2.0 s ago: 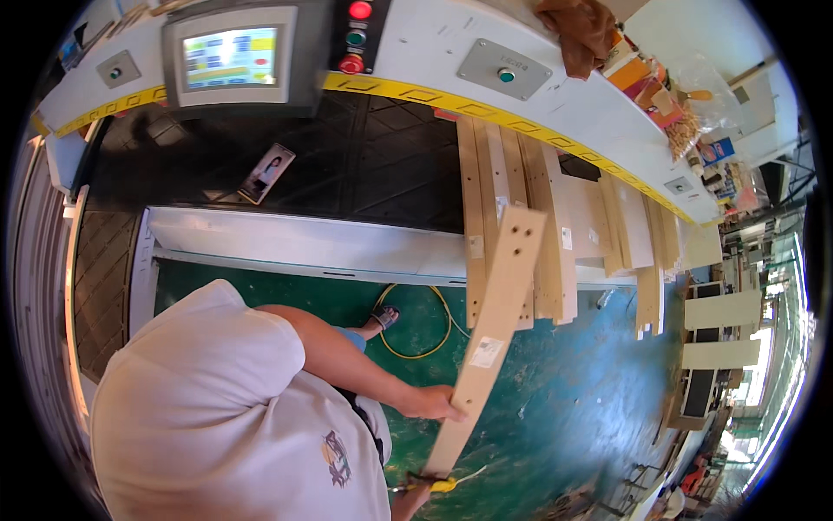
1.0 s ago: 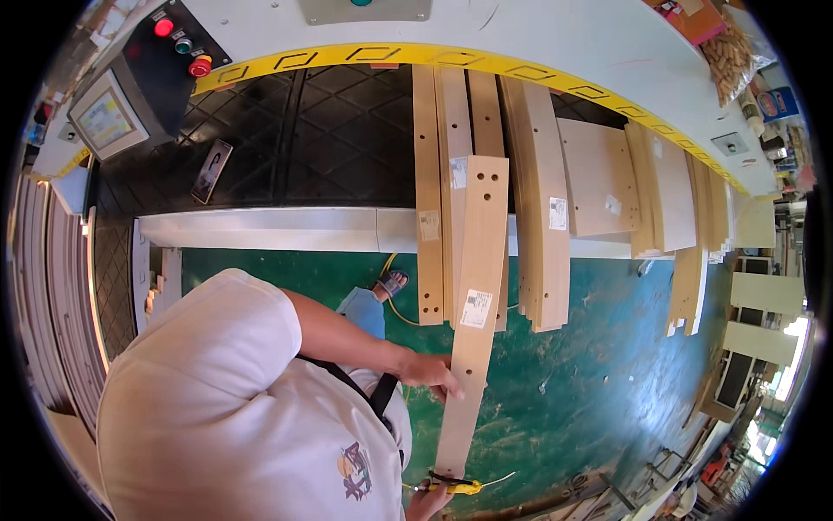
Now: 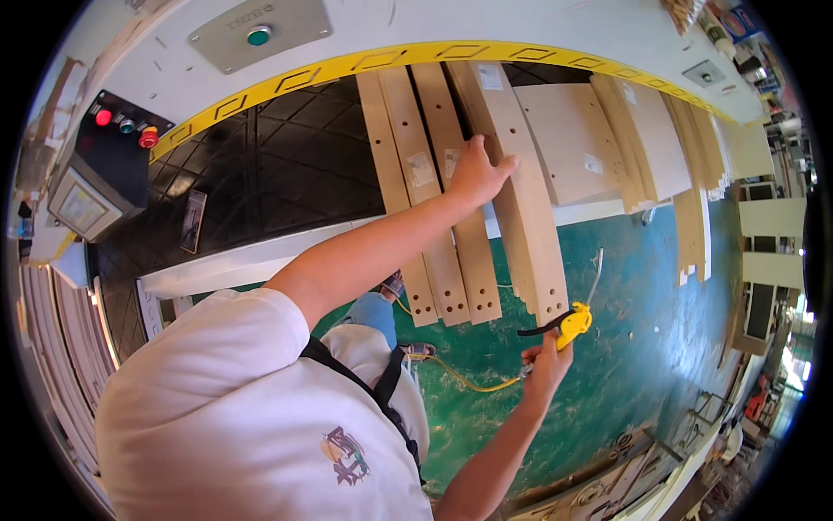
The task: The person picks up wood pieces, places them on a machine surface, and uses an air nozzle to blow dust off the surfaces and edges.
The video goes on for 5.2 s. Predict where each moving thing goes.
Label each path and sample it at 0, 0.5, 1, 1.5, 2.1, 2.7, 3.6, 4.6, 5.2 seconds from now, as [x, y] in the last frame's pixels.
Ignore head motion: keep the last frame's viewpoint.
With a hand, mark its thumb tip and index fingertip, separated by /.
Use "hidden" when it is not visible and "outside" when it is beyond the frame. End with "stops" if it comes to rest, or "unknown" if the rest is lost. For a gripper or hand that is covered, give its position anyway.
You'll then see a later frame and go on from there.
long pale drilled wooden plank: [103, 323] [103, 323] [103, 323] [114, 419] [117, 416] [100, 414] [123, 423] [120, 438] [98, 422]
yellow air blow gun: [573, 324] [567, 342] [394, 400] [212, 375] [128, 373] [97, 284] [139, 406] [141, 418] [87, 269]
left hand: [514, 160]/[486, 141] [500, 185]/[488, 177] [220, 370]/[223, 363] [143, 389]/[136, 392] [156, 397]/[147, 401] [157, 399]/[148, 403] [170, 417]/[162, 421] [180, 436]/[182, 429] [172, 429]/[176, 429]
right hand: [554, 328]/[551, 329] [536, 336]/[543, 323] [375, 385]/[378, 371] [217, 379]/[218, 384] [124, 373]/[131, 370] [98, 292]/[105, 286] [135, 409]/[142, 401] [140, 424]/[144, 414] [88, 276]/[94, 268]

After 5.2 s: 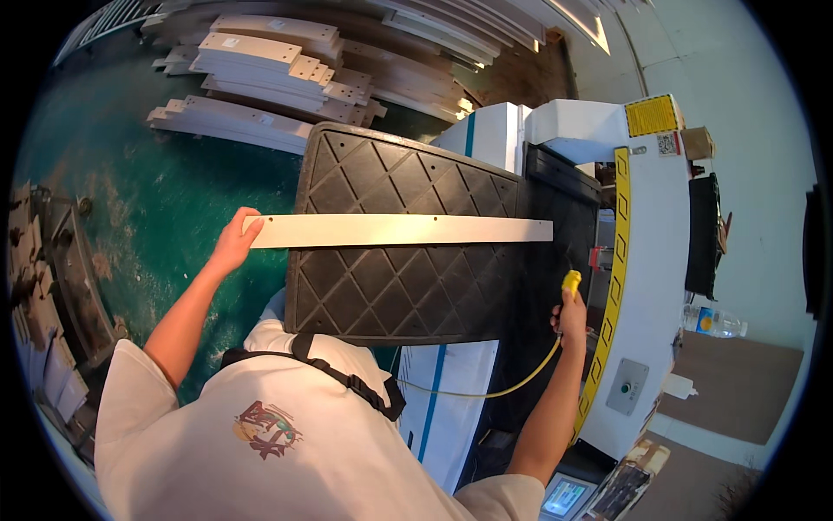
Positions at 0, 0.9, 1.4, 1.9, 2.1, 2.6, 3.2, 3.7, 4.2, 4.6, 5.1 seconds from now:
long pale drilled wooden plank: [404, 229] [438, 223] [411, 219] [443, 296] [457, 327] [475, 373] [491, 344] [501, 304] stops
yellow air blow gun: [570, 285] [270, 185] [254, 212] [317, 342] [349, 365] [465, 363] [483, 337] [502, 313] stops
thin dark metal blade: hidden [626, 431] [625, 443] [357, 381] [350, 389] [387, 427] [442, 406] [436, 405] [444, 385] stops
left hand: [262, 220]/[258, 215] [281, 215]/[285, 198] [246, 236]/[239, 228] [307, 357]/[293, 335] [339, 372]/[337, 357] [439, 360]/[454, 356] [451, 346]/[472, 334] [466, 332]/[483, 316] stops
right hand: [565, 289]/[560, 288] [630, 426]/[635, 429] [622, 456]/[626, 457] [379, 400]/[377, 394] [355, 389]/[351, 384] [407, 430]/[406, 425] [462, 405]/[459, 400] [454, 404]/[451, 400] [449, 392]/[446, 389] stops

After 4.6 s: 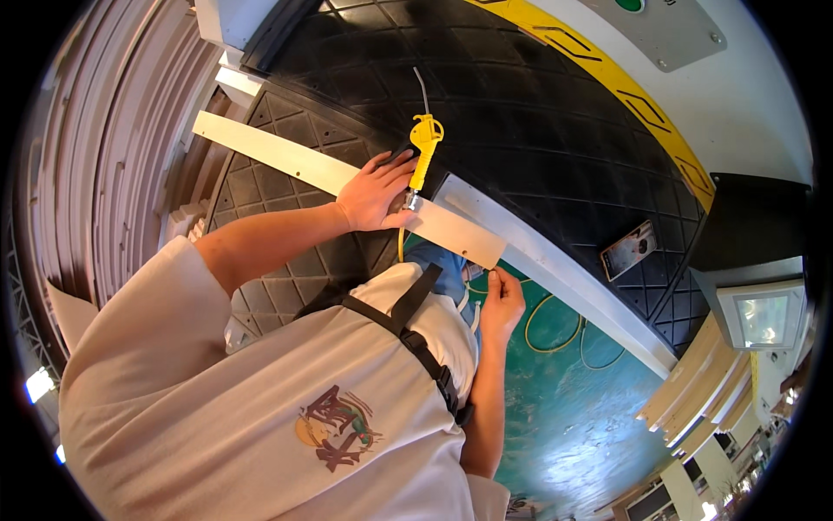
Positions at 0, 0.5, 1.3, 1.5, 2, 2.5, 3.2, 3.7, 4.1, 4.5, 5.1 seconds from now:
long pale drilled wooden plank: [344, 180] [343, 180] [347, 182] [349, 181] [355, 184] [351, 184] [323, 175] [341, 183] [338, 177] [326, 217] [336, 247]
yellow air blow gun: [424, 141] [424, 141] [422, 139] [422, 139] [421, 136] [423, 138] [433, 131] [524, 220] [514, 352] [493, 339] [503, 139]
thin dark metal blade: [485, 272] [488, 271] [485, 269] [483, 270] [492, 262] [517, 277] hidden hidden hidden hidden hidden
left hand: [412, 214]/[415, 172] [413, 213]/[415, 174] [410, 213]/[412, 174] [409, 212]/[413, 172] [408, 210]/[414, 170] [407, 211]/[414, 169] [422, 198]/[423, 171] [433, 279]/[445, 265] [311, 195]/[314, 153] [306, 206]/[305, 199] [310, 312]/[288, 288]
right hand: [493, 274]/[496, 269] [496, 272]/[498, 270] [496, 268]/[498, 272] [493, 266]/[491, 270] [490, 262]/[489, 268] [515, 272]/[520, 266] unknown

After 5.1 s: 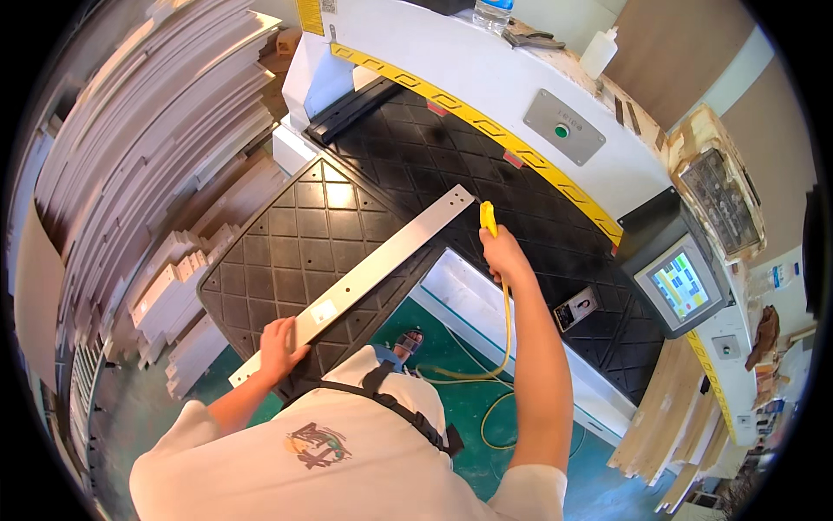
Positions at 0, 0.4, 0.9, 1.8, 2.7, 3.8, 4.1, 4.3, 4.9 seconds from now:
long pale drilled wooden plank: [354, 285] [363, 265] [376, 246] [384, 237] [366, 213] [365, 188] [359, 183] stops
yellow air blow gun: [488, 218] [386, 298] [327, 355] [429, 330] [485, 207] [460, 261] [474, 266] stops
left hand: [305, 348]/[292, 319] [301, 340]/[284, 313] [280, 354]/[262, 330] [362, 272]/[353, 242] [336, 265]/[331, 240] [355, 217]/[346, 190] [349, 212]/[342, 184] stops
right hand: [481, 230]/[487, 238] [394, 314]/[405, 318] [341, 371]/[352, 368] [434, 351]/[435, 352] [477, 220]/[474, 228] [444, 282]/[443, 271] [459, 286]/[458, 277] stops

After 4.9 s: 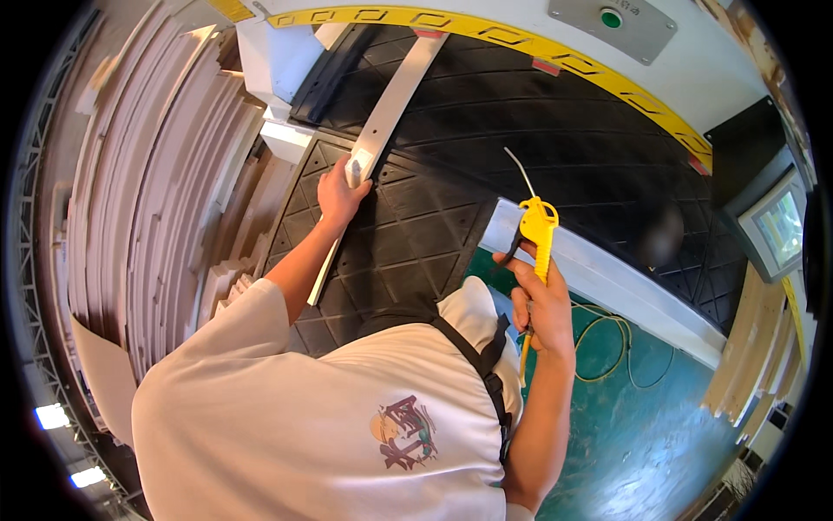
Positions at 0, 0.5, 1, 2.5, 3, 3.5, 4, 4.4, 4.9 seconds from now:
yellow air blow gun: [538, 228] [619, 139] [584, 163] [506, 291] [485, 296] stops
left hand: [368, 183]/[348, 156] [366, 185]/[347, 159] [364, 184]/[347, 158] [372, 161]/[352, 143] stops
right hand: [523, 264]/[520, 245] [571, 193]/[585, 147] [549, 228]/[555, 182] [505, 316]/[492, 323] [485, 322]/[479, 319] [483, 319]/[481, 321] [483, 320]/[480, 312] stops

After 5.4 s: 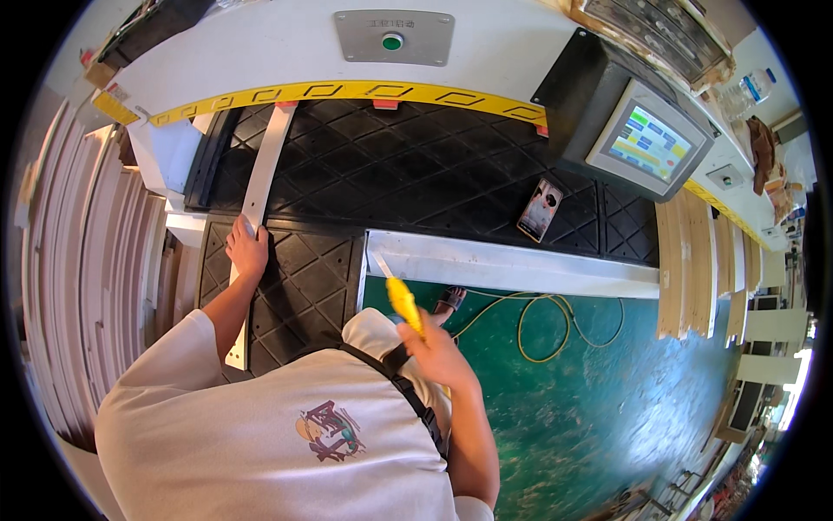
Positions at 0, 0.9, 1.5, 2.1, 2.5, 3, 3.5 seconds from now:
long pale drilled wooden plank: [252, 214] [252, 218] [252, 218] [252, 219] [253, 225] [297, 249] [329, 289]
yellow air blow gun: [404, 302] [463, 400] [497, 394] [432, 396] [464, 352] [410, 317] [452, 229]
left hand: [260, 229]/[240, 214] [261, 230]/[241, 216] [261, 231]/[240, 217] [262, 229]/[241, 213] [273, 182]/[252, 167] [312, 254]/[296, 223] [338, 309]/[331, 275]
right hand: [399, 329]/[405, 314] [461, 427]/[463, 402] [496, 415]/[515, 391] [437, 417]/[447, 387] [443, 384]/[453, 364] [408, 342]/[412, 333] [442, 244]/[447, 259]

